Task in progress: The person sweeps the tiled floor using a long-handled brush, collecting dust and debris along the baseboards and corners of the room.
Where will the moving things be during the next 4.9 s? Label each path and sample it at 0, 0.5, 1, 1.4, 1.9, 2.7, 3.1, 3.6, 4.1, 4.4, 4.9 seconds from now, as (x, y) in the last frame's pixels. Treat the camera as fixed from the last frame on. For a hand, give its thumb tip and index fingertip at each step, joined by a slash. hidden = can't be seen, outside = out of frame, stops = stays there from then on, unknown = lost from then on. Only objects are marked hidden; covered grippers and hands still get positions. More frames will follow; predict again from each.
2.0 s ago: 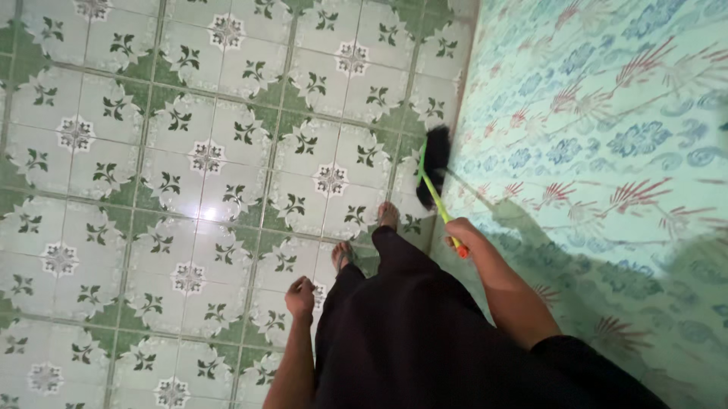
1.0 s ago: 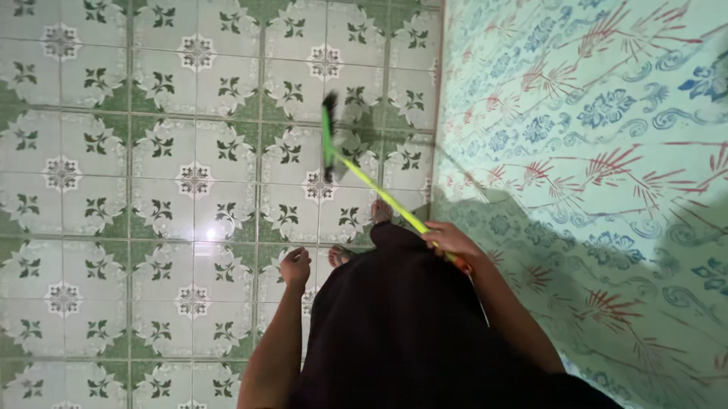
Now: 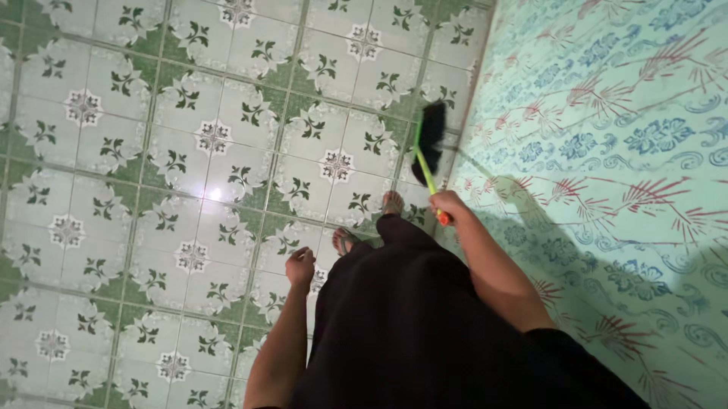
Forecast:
yellow-green broom with black bristles: (427, 169) (356, 167) (411, 188) (442, 193) (404, 172) (360, 212) (428, 215) (445, 205) (382, 186) (362, 203) (424, 210)
left hand: (310, 247)/(308, 245) (307, 242)/(304, 239) (312, 249)/(309, 245) (304, 247)/(301, 244) (302, 259)/(301, 258) (313, 251)/(311, 251) (313, 263)/(312, 261) (312, 259)/(311, 258) (306, 261)/(305, 260) (311, 257)/(310, 255) (311, 258)/(310, 256)
right hand: (430, 200)/(430, 205) (395, 207)/(393, 207) (439, 248)/(441, 235) (450, 229)/(450, 233) (407, 199)/(412, 208) (412, 258)/(408, 248) (448, 268)/(452, 254) (458, 242)/(457, 240) (404, 218)/(403, 217) (406, 243)/(401, 233) (451, 268)/(453, 253)

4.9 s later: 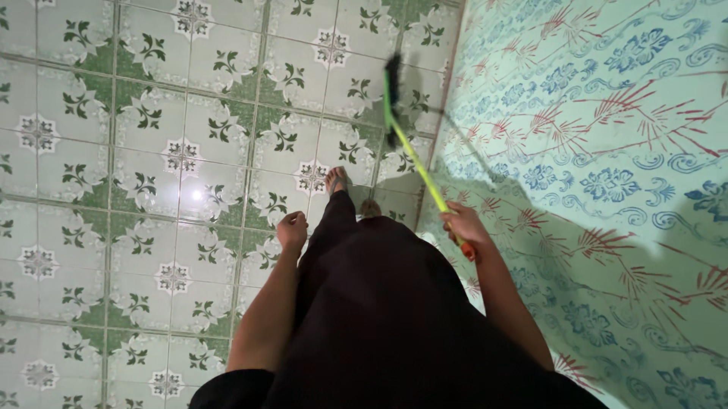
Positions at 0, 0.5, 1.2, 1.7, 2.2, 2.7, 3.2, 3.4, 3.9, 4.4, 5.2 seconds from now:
yellow-green broom with black bristles: (415, 160) (436, 148) (366, 139) (392, 166) (449, 164) (424, 146) (377, 137) (357, 137) (377, 162) (443, 180) (364, 162)
right hand: (442, 217)/(445, 203) (447, 181)/(446, 182) (394, 174)/(394, 168) (432, 221)/(431, 207) (462, 209)/(460, 203) (421, 176)/(421, 179) (387, 176)/(386, 176) (376, 173)/(375, 173) (422, 225)/(419, 210) (461, 231)/(462, 221) (388, 201)/(387, 200)

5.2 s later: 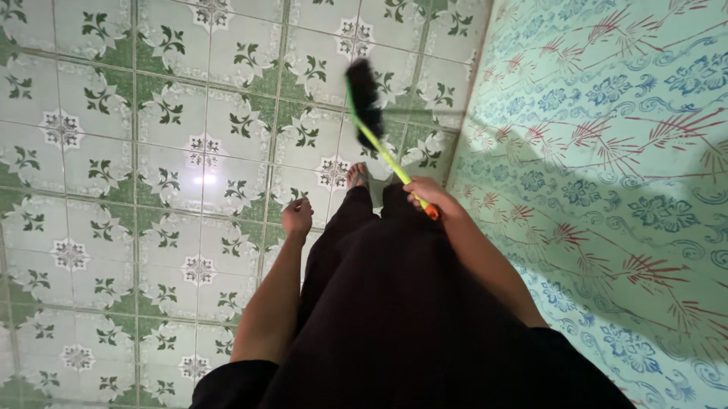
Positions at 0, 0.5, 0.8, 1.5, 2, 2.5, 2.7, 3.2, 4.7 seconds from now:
yellow-green broom with black bristles: (380, 148) (395, 160) (441, 148) (430, 118) (363, 106) (421, 135) (452, 142) (427, 131) (454, 129)
right hand: (405, 187)/(404, 186) (441, 217)/(437, 201) (459, 202)/(457, 196) (433, 150)/(433, 153) (400, 142)/(395, 140) (452, 194)/(453, 181) (469, 191)/(466, 187) (429, 160)/(430, 164) (471, 162)/(471, 164)

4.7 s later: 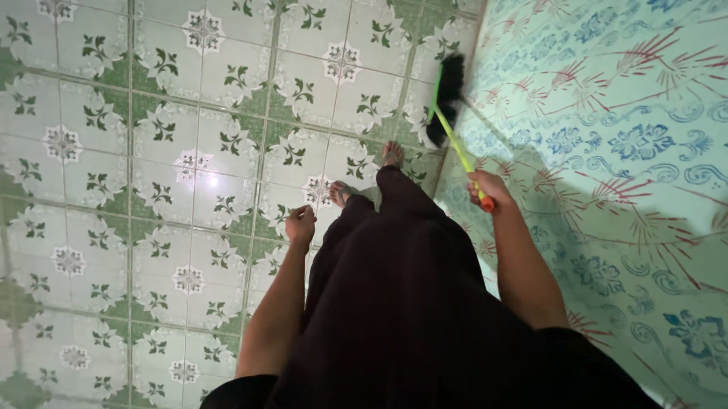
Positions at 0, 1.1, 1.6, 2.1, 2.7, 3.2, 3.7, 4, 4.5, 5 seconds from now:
yellow-green broom with black bristles: (453, 139) (366, 148) (435, 147) (441, 133) (399, 126) (373, 147) (454, 178) (458, 163) (416, 137) (374, 144)
left hand: (310, 207)/(309, 207) (310, 203)/(309, 203) (319, 195)/(318, 194) (314, 196)/(313, 197) (310, 197)/(309, 197) (312, 208)/(311, 208) (327, 207)/(326, 205) (315, 210)/(313, 209) stops
right hand: (469, 174)/(468, 175) (419, 191)/(413, 181) (459, 206)/(462, 191) (450, 177)/(449, 183) (407, 163)/(410, 166) (420, 202)/(417, 196) (468, 239)/(472, 224) (466, 200)/(466, 201) (426, 173)/(429, 182) (417, 196)/(414, 185)

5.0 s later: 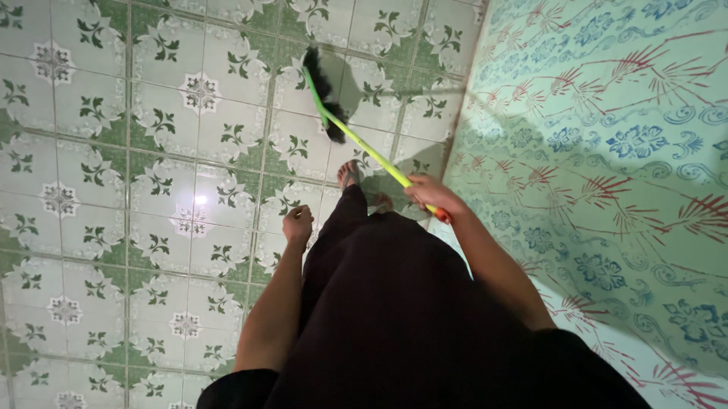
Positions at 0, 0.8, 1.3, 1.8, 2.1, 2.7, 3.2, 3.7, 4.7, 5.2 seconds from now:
yellow-green broom with black bristles: (363, 144) (456, 176) (414, 154) (338, 140) (361, 151) (450, 134) (423, 119) (362, 112) (446, 148) (393, 119)
left hand: (307, 208)/(307, 208) (320, 211)/(317, 210) (310, 206)/(308, 206) (293, 185)/(292, 185) (298, 182)/(297, 183) (295, 193)/(294, 193) (300, 189)/(300, 189) (301, 189)/(300, 190) (309, 202)/(308, 201) (305, 197)/(306, 196)
right hand: (406, 192)/(403, 183) (471, 216)/(469, 218) (423, 189)/(425, 193) (381, 178)/(378, 178) (410, 201)/(405, 190) (459, 179)/(458, 177) (424, 152)/(423, 156) (385, 143)/(384, 146) (459, 185)/(457, 185) (402, 149)/(402, 152)

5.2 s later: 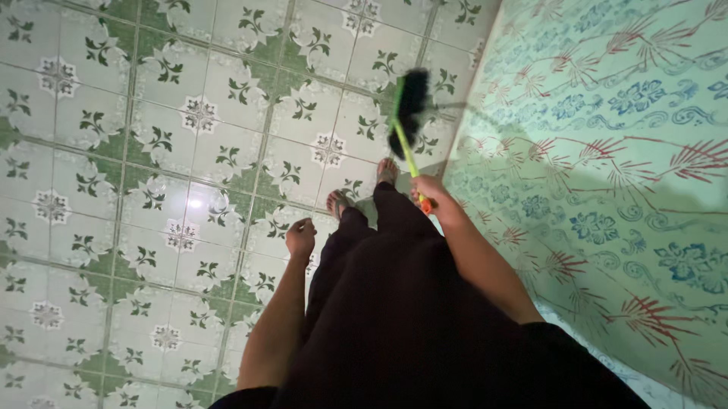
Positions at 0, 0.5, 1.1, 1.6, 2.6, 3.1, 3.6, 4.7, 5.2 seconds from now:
yellow-green broom with black bristles: (406, 148) (379, 148) (456, 177) (426, 156) (416, 185) (454, 164) (426, 151) (439, 184) (440, 164)
left hand: (310, 220)/(311, 218) (312, 216)/(311, 215) (317, 219)/(317, 217) (313, 220)/(313, 219) (322, 216)/(322, 214) (315, 221)/(314, 219) (308, 217)/(309, 216) (318, 207)/(317, 205) (305, 213)/(305, 210)
right hand: (412, 179)/(411, 182) (424, 198)/(418, 193) (467, 221)/(464, 217) (429, 188)/(430, 193) (445, 246)/(446, 230) (468, 196)/(468, 198) (431, 176)/(431, 180) (457, 240)/(456, 229) (439, 193)/(436, 195)

